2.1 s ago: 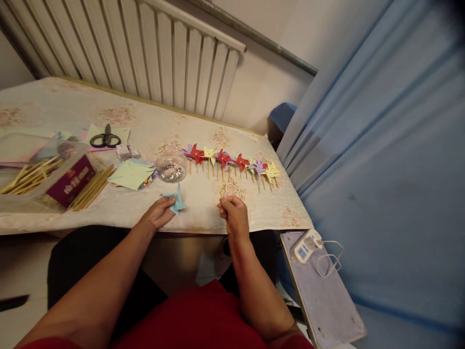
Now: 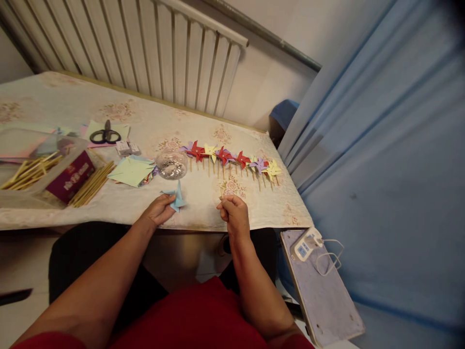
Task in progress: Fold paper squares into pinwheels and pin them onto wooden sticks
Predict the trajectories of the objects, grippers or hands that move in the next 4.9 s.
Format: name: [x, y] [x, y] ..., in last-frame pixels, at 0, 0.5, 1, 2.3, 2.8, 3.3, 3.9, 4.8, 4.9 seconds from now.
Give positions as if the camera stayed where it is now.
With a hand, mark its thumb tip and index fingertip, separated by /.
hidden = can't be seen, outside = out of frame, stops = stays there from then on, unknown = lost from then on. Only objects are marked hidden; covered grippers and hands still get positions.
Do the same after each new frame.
light blue paper pinwheel: [177, 200] [178, 200] [178, 199] [178, 199] [178, 199] [178, 199] [178, 199] [197, 205] [201, 206]
thin wooden stick: [225, 215] [226, 215] [226, 215] [226, 217] [226, 218] [227, 220] [228, 224] stops
left hand: [179, 197]/[178, 195] [180, 197]/[178, 195] [180, 197]/[178, 195] [179, 197]/[177, 195] [179, 197]/[177, 195] [180, 197]/[177, 195] [179, 197]/[178, 196] [198, 204]/[197, 204] [202, 206]/[201, 207]

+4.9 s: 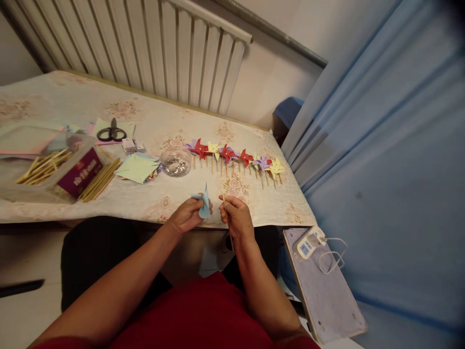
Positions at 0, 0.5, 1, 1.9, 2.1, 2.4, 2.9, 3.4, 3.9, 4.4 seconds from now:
light blue paper pinwheel: [205, 203] [204, 208] [203, 212] stops
thin wooden stick: [228, 221] [218, 218] [214, 216] [210, 215] [210, 214] [210, 215] [210, 215] [209, 213] hidden hidden
left hand: [206, 202]/[205, 203] [210, 207]/[203, 209] [211, 210]/[204, 211] stops
right hand: [223, 203]/[221, 198] [215, 208]/[215, 206] [210, 210]/[211, 209] [206, 210]/[208, 211] [206, 211]/[208, 211] [206, 211]/[208, 211] [206, 211]/[208, 211] stops

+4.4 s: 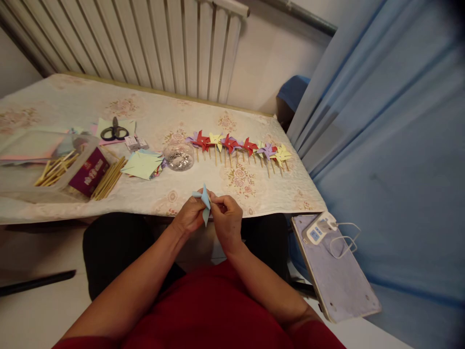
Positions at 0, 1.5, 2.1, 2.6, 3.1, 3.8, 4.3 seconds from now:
light blue paper pinwheel: [205, 203] [198, 185] [198, 181] [204, 169] [206, 166] stops
thin wooden stick: hidden [215, 202] [213, 195] [216, 185] stops
left hand: [214, 202]/[205, 202] [200, 181]/[195, 184] [200, 176]/[193, 179] [191, 177]/[193, 182] [194, 179]/[195, 183] [197, 176]/[197, 181] [196, 175]/[196, 181]
right hand: [212, 199]/[210, 205] [221, 207]/[218, 209] [220, 198]/[218, 201] [222, 192]/[220, 195] stops

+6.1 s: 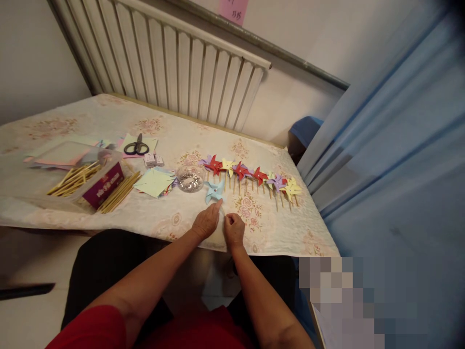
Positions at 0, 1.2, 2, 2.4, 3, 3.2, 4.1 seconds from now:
light blue paper pinwheel: [214, 191] [215, 191] [216, 190] [215, 191] [224, 188] [228, 185] [231, 187]
thin wooden stick: [223, 210] [224, 210] [223, 210] [223, 210] [228, 207] [231, 205] [232, 206]
left hand: [216, 213]/[221, 200] [214, 212]/[218, 201] [214, 212]/[218, 201] [213, 212]/[217, 200] [190, 211]/[191, 212] [173, 209]/[172, 210] [166, 205]/[163, 208]

